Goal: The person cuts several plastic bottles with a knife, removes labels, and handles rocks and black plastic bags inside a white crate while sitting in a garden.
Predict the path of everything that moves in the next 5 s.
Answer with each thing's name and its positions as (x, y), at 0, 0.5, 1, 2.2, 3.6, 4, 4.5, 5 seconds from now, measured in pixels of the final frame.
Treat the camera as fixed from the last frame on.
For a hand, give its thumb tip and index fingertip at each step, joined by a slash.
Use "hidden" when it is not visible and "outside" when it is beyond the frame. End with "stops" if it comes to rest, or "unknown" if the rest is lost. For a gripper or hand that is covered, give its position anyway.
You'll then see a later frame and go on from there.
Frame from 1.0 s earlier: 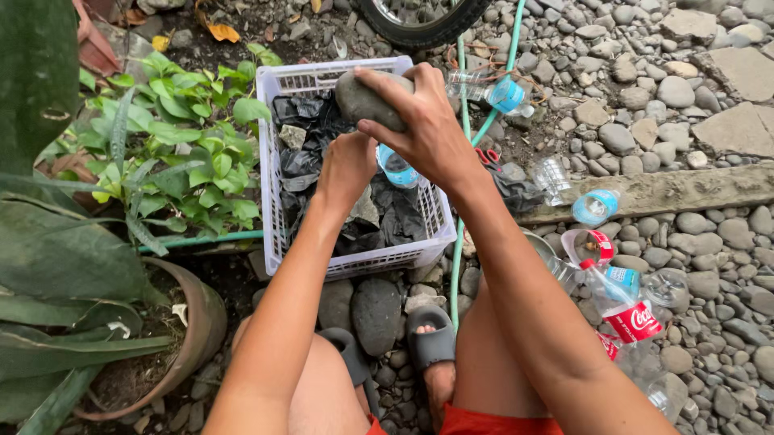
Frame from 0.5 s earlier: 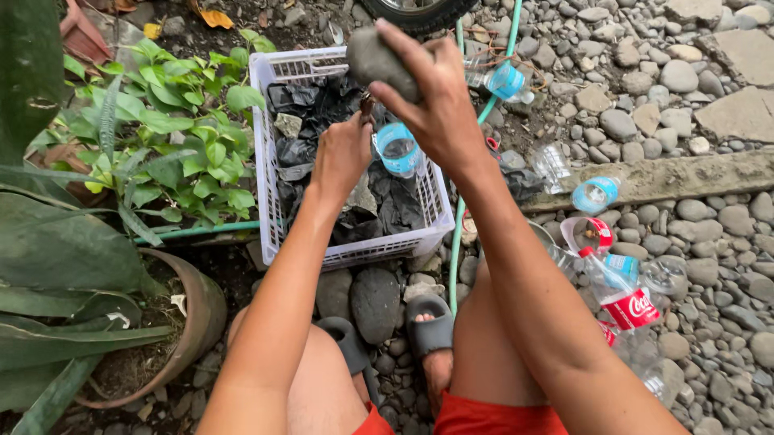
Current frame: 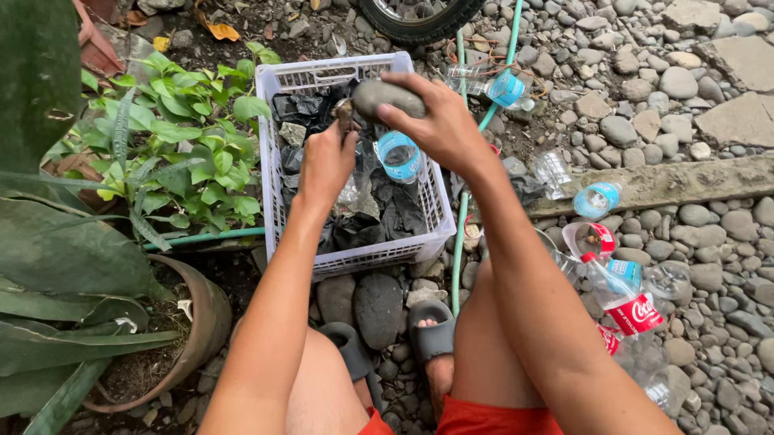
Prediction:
smooth grey oval rock: (387, 100) (401, 210) (401, 210) (401, 210) (385, 179) (350, 36) (346, 74) (380, 73)
metal knife: (345, 118) (348, 128) (361, 125) (336, 120) (336, 115) (344, 122) stops
left hand: (353, 135)/(350, 131) (355, 142)/(352, 142) (369, 200)/(350, 137) (341, 133)/(340, 143) (345, 137)/(340, 144) stops
right hand: (378, 118)/(383, 83) (374, 150)/(387, 133) (348, 126)/(366, 122) (390, 141)/(404, 158) (392, 193)/(408, 160) (368, 50)/(393, 7) (345, 86)/(372, 47) (379, 80)/(406, 57)

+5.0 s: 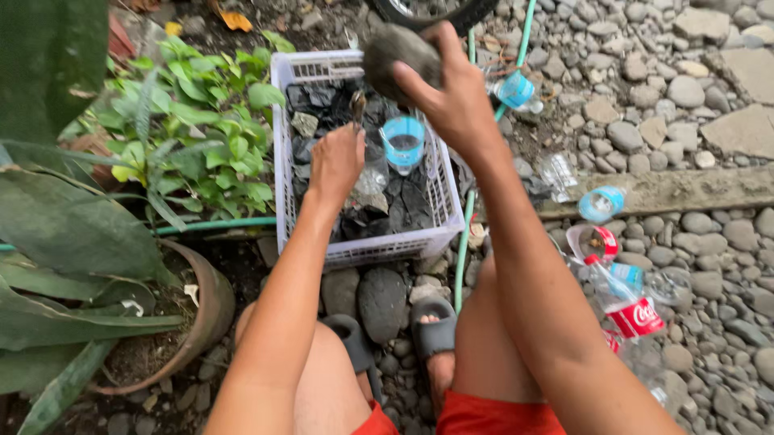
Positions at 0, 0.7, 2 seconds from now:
smooth grey oval rock: (402, 64) (396, 212) (396, 212)
metal knife: (358, 115) hidden (392, 143)
clear cut plastic bottle: (371, 170) (366, 170) (229, 79)
cut bottle with blue label: (403, 144) (396, 146) (277, 104)
left hand: (361, 132)/(356, 140) (350, 155)/(345, 148) (282, 102)/(219, 70)
right hand: (399, 71)/(425, 49) (395, 142)/(398, 157) (427, 133)/(437, 164)

